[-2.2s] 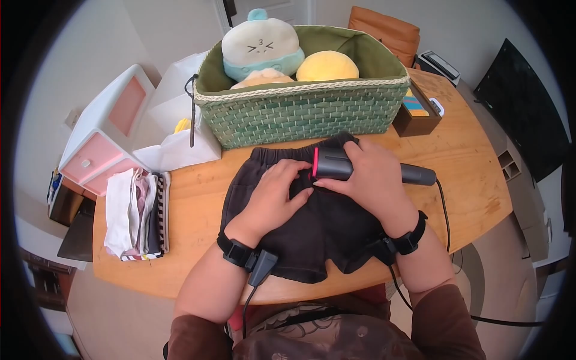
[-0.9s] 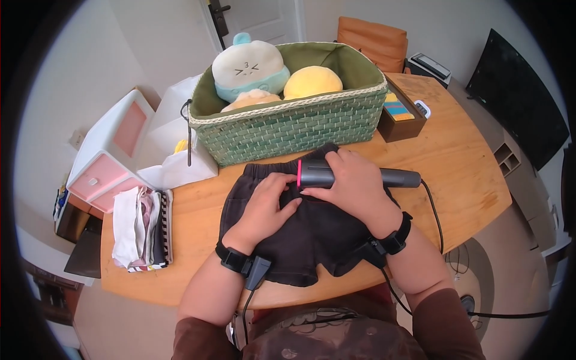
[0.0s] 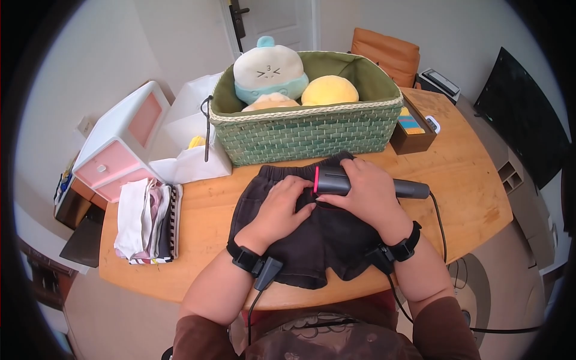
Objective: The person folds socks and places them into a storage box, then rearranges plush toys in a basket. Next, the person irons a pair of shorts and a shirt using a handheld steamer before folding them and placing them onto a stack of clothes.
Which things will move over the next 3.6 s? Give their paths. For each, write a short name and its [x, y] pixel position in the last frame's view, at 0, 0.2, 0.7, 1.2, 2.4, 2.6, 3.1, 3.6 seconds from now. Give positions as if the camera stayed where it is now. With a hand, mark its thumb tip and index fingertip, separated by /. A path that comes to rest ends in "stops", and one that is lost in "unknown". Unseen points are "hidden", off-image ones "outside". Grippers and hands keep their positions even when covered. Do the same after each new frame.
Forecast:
left hand: [311, 206]/[309, 186] [311, 207]/[309, 186] [309, 207]/[311, 191] [296, 193]/[292, 189] [290, 195]/[288, 192] stops
right hand: [325, 200]/[345, 171] [325, 200]/[345, 170] [328, 208]/[347, 176] [330, 201]/[352, 172] [334, 206]/[350, 174] [331, 210]/[347, 178] [331, 206]/[348, 172] [329, 212]/[344, 177]

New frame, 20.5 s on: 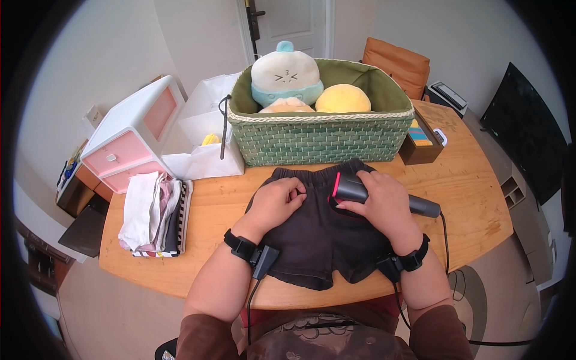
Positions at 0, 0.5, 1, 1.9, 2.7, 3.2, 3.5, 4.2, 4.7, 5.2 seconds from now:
gray and pink handheld steamer: [383, 196] [383, 198] [386, 197] [370, 205] [366, 206] [360, 194] [361, 194] [357, 194] [355, 191] [356, 207]
right hand: [342, 207]/[362, 177] [343, 212]/[360, 181] [346, 204]/[365, 173] [335, 233]/[344, 197] [324, 223]/[338, 196] [320, 212]/[333, 181] [335, 220]/[345, 198] [363, 237]/[381, 226] [343, 218]/[350, 175] [346, 236]/[341, 192]

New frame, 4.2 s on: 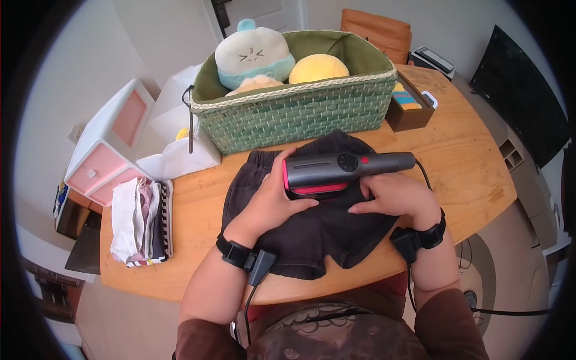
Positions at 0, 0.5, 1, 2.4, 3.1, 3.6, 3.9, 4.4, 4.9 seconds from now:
gray and pink handheld steamer: [342, 169] [339, 166] [343, 184] [341, 256] [331, 224] [331, 213] [331, 212] [332, 212] [327, 211]
black shorts: [312, 208] [312, 208] [312, 208] [303, 229] [299, 220] stops
left hand: [314, 205]/[295, 147] [307, 199]/[294, 152] [309, 227]/[308, 185] [294, 267]/[300, 225] [289, 256]/[287, 205] [284, 244]/[282, 203] [283, 246]/[282, 203] [283, 240]/[281, 199] [282, 238]/[273, 185]
right hand: [354, 216]/[373, 202] [330, 198]/[332, 149] [336, 217]/[325, 169] [329, 243]/[309, 216] [327, 255]/[311, 196] [325, 244]/[322, 178] [329, 245]/[320, 184] stops

